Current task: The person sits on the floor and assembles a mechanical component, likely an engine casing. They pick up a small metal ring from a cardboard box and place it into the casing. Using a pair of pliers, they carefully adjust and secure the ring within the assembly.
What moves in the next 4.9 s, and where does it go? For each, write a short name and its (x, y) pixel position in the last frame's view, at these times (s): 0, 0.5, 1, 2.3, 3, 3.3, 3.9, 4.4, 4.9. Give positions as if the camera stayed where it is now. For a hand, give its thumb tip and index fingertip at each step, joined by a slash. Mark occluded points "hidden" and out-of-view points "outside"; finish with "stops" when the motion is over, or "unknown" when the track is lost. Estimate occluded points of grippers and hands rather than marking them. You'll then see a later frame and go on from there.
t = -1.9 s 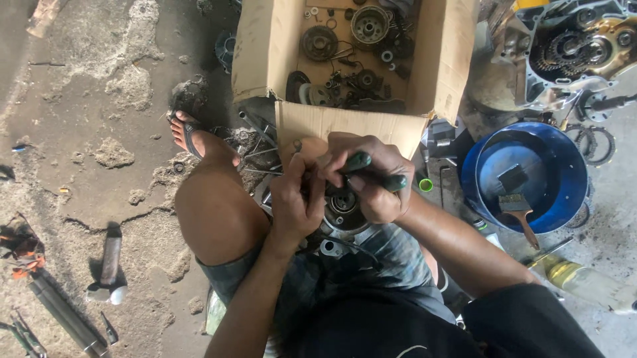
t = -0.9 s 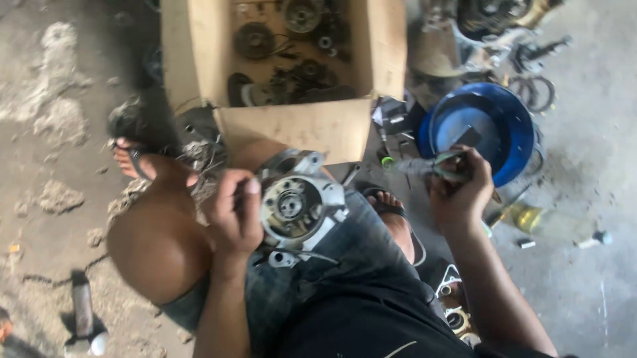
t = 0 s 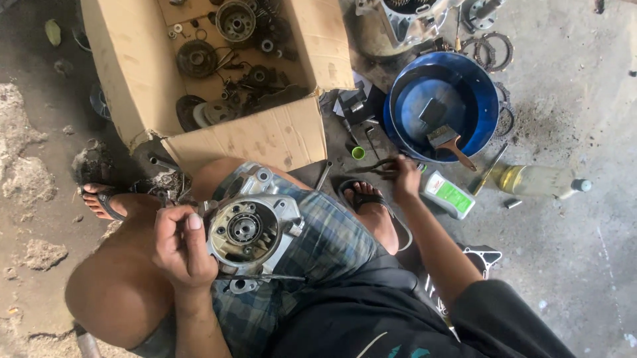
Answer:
green-handled pliers: (383, 167) (411, 201) (418, 233) (301, 245) (301, 233) (298, 230) (277, 241) (262, 231) (248, 223)
round silver engine casing: (246, 230) (242, 229) (238, 231) (243, 230) (236, 234) (243, 231) (240, 230) (238, 238) (232, 233)
small metal lever arm: hidden hidden (174, 191) (189, 184) (189, 187) (198, 182) (186, 184) (189, 185) (178, 183)
left hand: (197, 218)/(202, 217) (196, 221)/(204, 214) (206, 211)/(207, 209) (219, 210)/(221, 205) (216, 204)/(222, 208) (227, 205)/(230, 204) (218, 205)/(226, 203) (216, 205)/(223, 205) (206, 200)/(212, 200)
right hand: (392, 153)/(387, 158) (419, 199)/(427, 197) (420, 233)/(424, 229) (304, 240)/(318, 259) (302, 221)/(320, 237) (288, 228)/(310, 239) (256, 247)/(276, 257) (314, 254)/(314, 238) (269, 247)/(289, 247)

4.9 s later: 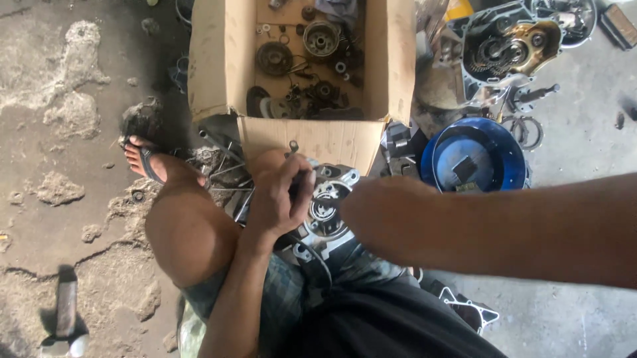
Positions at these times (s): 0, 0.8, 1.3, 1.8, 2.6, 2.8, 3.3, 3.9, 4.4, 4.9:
green-handled pliers: (343, 204) (358, 189) (346, 187) (352, 185) (376, 165) (364, 154) (362, 162) (361, 170) (363, 165) (361, 164)
round silver engine casing: (324, 209) (327, 205) (325, 205) (324, 202) (323, 198) (322, 201) (324, 196) (338, 203) (339, 202) (331, 204)
small metal lever arm: (294, 151) (294, 146) (293, 145) (291, 141) (289, 141) (286, 144) (314, 167) (347, 196) (342, 203) hidden
left hand: (313, 173)/(314, 175) (314, 164)/(312, 170) (318, 165)/(312, 171) (313, 163)/(308, 166) (308, 164)/(306, 168) (306, 160)/(308, 163) (337, 184)/(322, 182) (341, 206)/(335, 201) (340, 204)/(350, 197) (338, 190)/(335, 193)
right hand: (355, 231)/(379, 234) (385, 209)/(385, 199) (370, 194)/(389, 203) (391, 205)/(392, 201) (403, 171)/(394, 164) (367, 183)/(360, 181) (343, 185)/(354, 187) (349, 194)/(356, 189) (350, 192)/(352, 188) (347, 190)/(350, 183)

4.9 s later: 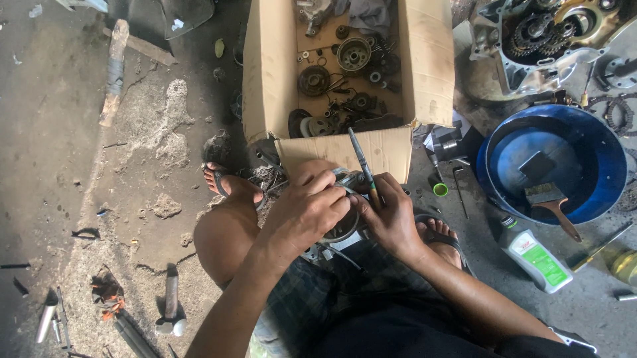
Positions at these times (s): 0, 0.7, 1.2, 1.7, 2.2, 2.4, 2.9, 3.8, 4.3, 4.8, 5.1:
green-handled pliers: (367, 173) (368, 176) (371, 174) (370, 169) (364, 166) (363, 166) (368, 166) (414, 171) (465, 172) (369, 196) (366, 196)
left hand: (341, 201)/(338, 204) (331, 202)/(333, 204) (327, 219)/(325, 200) (327, 231)/(330, 206) (320, 230)/(308, 198) (319, 233)/(307, 200) (323, 234)/(318, 204) (321, 236)/(316, 205) (327, 234)/(322, 202) stops
right hand: (351, 200)/(359, 193) (349, 204)/(362, 197) (353, 204)/(361, 195) (348, 211)/(363, 191) (344, 204)/(360, 187) (345, 206)/(358, 189) (343, 210)/(360, 191) (415, 186)/(411, 166) (496, 156)/(503, 159) (350, 208)/(353, 173) (346, 208)/(350, 174)

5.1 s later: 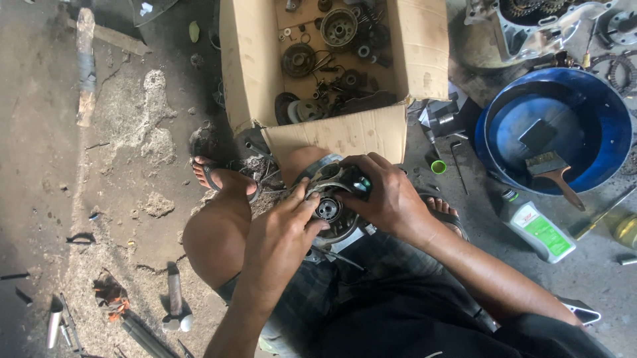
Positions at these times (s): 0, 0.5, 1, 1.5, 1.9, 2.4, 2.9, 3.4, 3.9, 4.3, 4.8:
green-handled pliers: (360, 184) (365, 184) (369, 183) (374, 187) (378, 221) (374, 213) (372, 212) (369, 216) (369, 178) (367, 188) (371, 189)
left hand: (322, 227)/(316, 197) (323, 219)/(314, 191) (318, 203)/(320, 169) (319, 211)/(318, 166) (321, 212)/(316, 151) (323, 211)/(314, 146) (323, 211)/(315, 146) (319, 207)/(314, 153) (312, 207)/(323, 183) (322, 227)/(311, 196) (324, 226)/(312, 193)
right hand: (340, 197)/(341, 162) (341, 202)/(341, 163) (342, 202)/(340, 160) (344, 201)/(343, 161) (353, 211)/(342, 203) (349, 207)/(337, 202) (349, 201)/(335, 201) (339, 203)/(326, 200) (340, 187)/(346, 161) (335, 194)/(347, 167) (338, 192)/(351, 167)

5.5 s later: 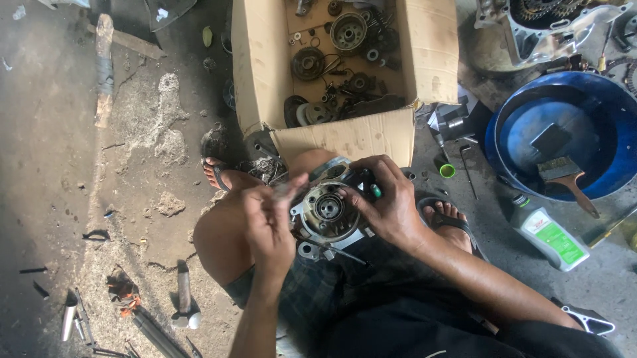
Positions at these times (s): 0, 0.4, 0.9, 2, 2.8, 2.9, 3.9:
green-handled pliers: (372, 189) (412, 180) (299, 206) (291, 213) (302, 210) stops
round silver engine casing: (330, 208) (320, 204) (318, 209) (306, 213) (311, 214) (310, 216) (303, 206)
small metal lever arm: (298, 210) (276, 172) (289, 170) (280, 171) (285, 165) (284, 166) (274, 165)
left hand: (291, 197)/(287, 195) (277, 181)/(277, 181) (288, 180)/(284, 184) (275, 178)/(278, 177) (281, 177)/(283, 179) (282, 177)/(283, 179) (272, 171)/(279, 176)
right hand: (341, 193)/(354, 169) (388, 143)/(420, 142) (322, 210)/(326, 196) (273, 220)/(286, 202) (310, 240)/(314, 211) (302, 248)/(315, 229) (283, 202)/(293, 185)

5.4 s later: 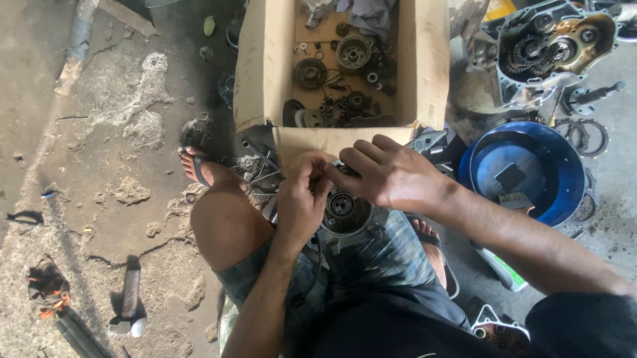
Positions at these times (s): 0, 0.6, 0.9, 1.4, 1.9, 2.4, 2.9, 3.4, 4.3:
green-handled pliers: (346, 171) (372, 201) (361, 186) (360, 177) (363, 182) (362, 185) (390, 195) (381, 192) (382, 191)
small metal lever arm: (322, 175) (329, 178) (329, 177) (315, 194) (317, 194) (315, 197) (320, 200) (321, 198) hidden
left hand: (334, 169)/(326, 166) (323, 159)/(320, 147) (324, 160)/(319, 150) (339, 197)/(335, 158) (327, 204)/(338, 151) (328, 205)/(338, 151) (330, 206)/(338, 151) (332, 201)/(340, 151) (337, 211)/(348, 191)
right hand: (342, 167)/(341, 170) (350, 204)/(351, 193) (346, 196)/(347, 190) (345, 195)/(345, 191) (351, 197)/(347, 192) (347, 200)/(343, 192) (358, 203)/(362, 172) (348, 203)/(355, 171) (348, 201)/(355, 174)

